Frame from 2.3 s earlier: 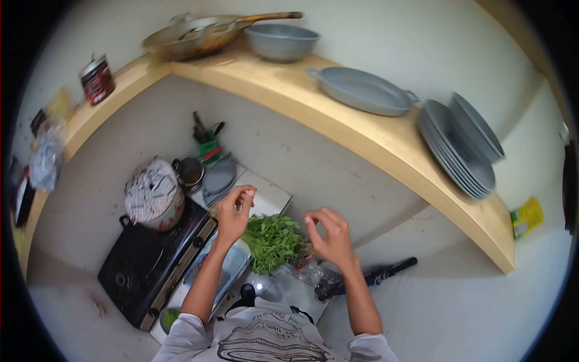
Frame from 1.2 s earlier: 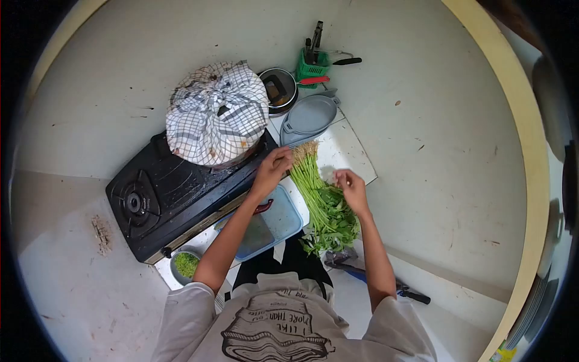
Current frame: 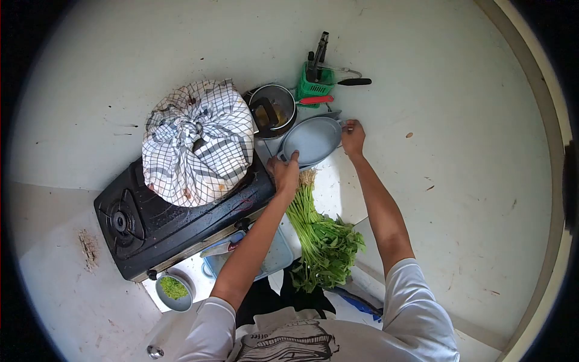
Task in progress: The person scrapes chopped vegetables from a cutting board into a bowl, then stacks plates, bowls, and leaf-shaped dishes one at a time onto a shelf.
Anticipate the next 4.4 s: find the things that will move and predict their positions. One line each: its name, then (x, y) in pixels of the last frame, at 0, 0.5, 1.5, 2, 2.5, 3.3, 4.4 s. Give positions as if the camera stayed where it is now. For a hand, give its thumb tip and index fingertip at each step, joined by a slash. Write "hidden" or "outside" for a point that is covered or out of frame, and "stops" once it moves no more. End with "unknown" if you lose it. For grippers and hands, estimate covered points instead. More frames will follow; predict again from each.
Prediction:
gray oval dish with handles: (311, 141) (326, 197) outside hidden hidden hidden hidden
left hand: (295, 153)/(272, 154) (288, 211)/(278, 191) outside unknown
right hand: (344, 126)/(347, 122) (373, 200)/(374, 194) unknown

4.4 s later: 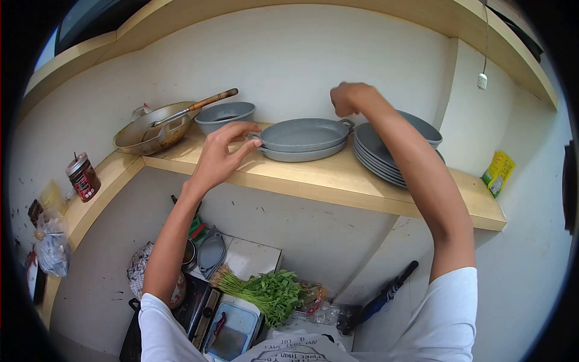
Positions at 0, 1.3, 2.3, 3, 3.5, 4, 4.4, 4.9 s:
gray oval dish with handles: (211, 251) (211, 251) (210, 252) (235, 261) (248, 271) (292, 255) (349, 194) (317, 91)
left hand: (257, 141)/(257, 128) (208, 294)/(209, 292) (202, 261)/(199, 268) (211, 264)/(206, 262) (216, 281)/(208, 270) (228, 265)/(219, 259) (248, 214)/(235, 201) (252, 105)/(246, 101)
right hand: (346, 110)/(343, 108) (234, 272)/(232, 272) (220, 236)/(219, 233) (263, 251)/(263, 256) (287, 259)/(288, 266) (366, 245)/(363, 255) (441, 172)/(433, 190) (378, 74)/(380, 83)

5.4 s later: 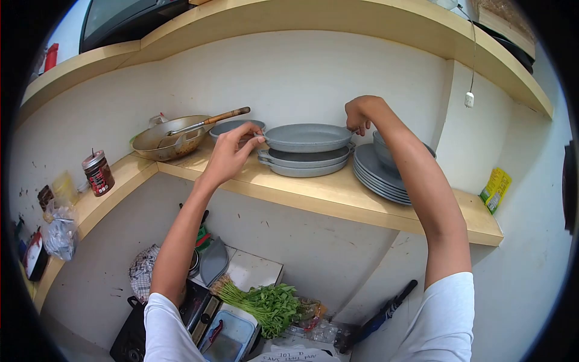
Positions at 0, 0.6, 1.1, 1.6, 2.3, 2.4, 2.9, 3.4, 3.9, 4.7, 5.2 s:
gray leaf-shaped dish: (214, 260) (214, 260) (214, 260) (214, 260) (214, 260) (214, 260) (214, 260) (213, 263) (214, 256) (244, 288) (300, 300)
left hand: (263, 138)/(260, 134) (265, 148)/(263, 145) (257, 144)/(258, 137) (228, 256)/(231, 256) (212, 297)/(217, 297) (214, 292)/(218, 292) (216, 275)/(221, 276) (214, 273)/(222, 273) (212, 273)/(222, 272) (220, 295)/(205, 285) (245, 295)/(251, 291)
right hand: (357, 127)/(356, 133) (362, 137)/(358, 141) (347, 122)/(348, 117) (272, 280)/(270, 281) (238, 281)/(238, 284) (238, 274)/(238, 277) (226, 254)/(230, 254) (228, 254)/(232, 255) (229, 248)/(232, 250) (290, 283)/(290, 277) (352, 301)/(352, 298)

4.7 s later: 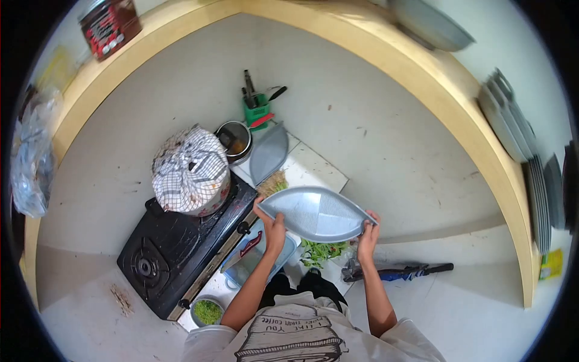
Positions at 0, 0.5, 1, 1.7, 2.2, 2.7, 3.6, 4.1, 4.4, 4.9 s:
gray leaf-shaped dish: (317, 214) (388, 264) (468, 329) hidden (550, 272) (545, 269) stops
left hand: (280, 216)/(263, 197) (329, 240)/(335, 232) (446, 327)/(452, 299) unknown
right hand: (369, 222)/(370, 213) (427, 280)/(425, 274) (477, 340)/(478, 332) unknown

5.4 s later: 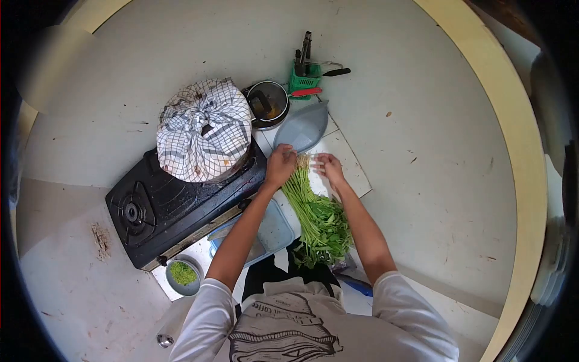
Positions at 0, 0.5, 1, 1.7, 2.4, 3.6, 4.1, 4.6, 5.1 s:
gray leaf-shaped dish: (301, 128) (302, 128) (303, 128) (311, 145) (328, 222) outside hidden hidden hidden
left hand: (295, 153)/(290, 147) (292, 162)/(281, 143) (290, 161)/(281, 142) (284, 173)/(272, 159) (262, 217)/(267, 202) outside unknown
right hand: (321, 157)/(317, 156) (311, 145)/(315, 149) (313, 139)/(313, 144) (326, 163)/(321, 165) (377, 240)/(385, 228) outside unknown

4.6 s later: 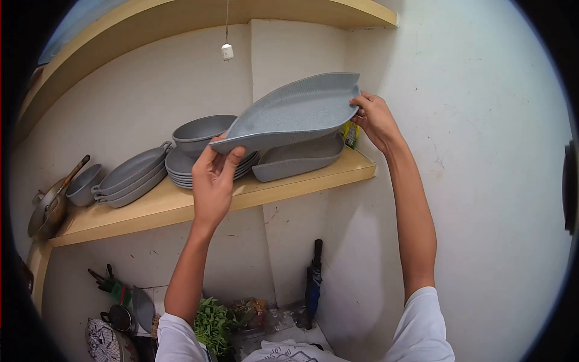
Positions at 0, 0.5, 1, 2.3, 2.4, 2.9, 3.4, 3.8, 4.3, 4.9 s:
gray leaf-shaped dish: (291, 113) (297, 128) (299, 136) (302, 142) (301, 145) (301, 145) (301, 145) (301, 145) hidden hidden
left hand: (241, 147)/(237, 130) (265, 150)/(263, 151) (270, 157)/(264, 160) (271, 170)/(260, 163) (268, 172)/(256, 156) (251, 292)/(247, 286) (216, 337)/(212, 333) (177, 355)/(175, 351) (170, 356)/(173, 354) (153, 327)/(157, 326)
right hand: (352, 99)/(344, 99) (343, 119)/(340, 117) (343, 132)/(345, 129) (347, 136)/(352, 131) (352, 137)/(357, 129) (294, 294)/(290, 294) (251, 336)/(249, 336) (209, 344)/(209, 345) (168, 325)/(168, 327) (155, 310)/(157, 310)

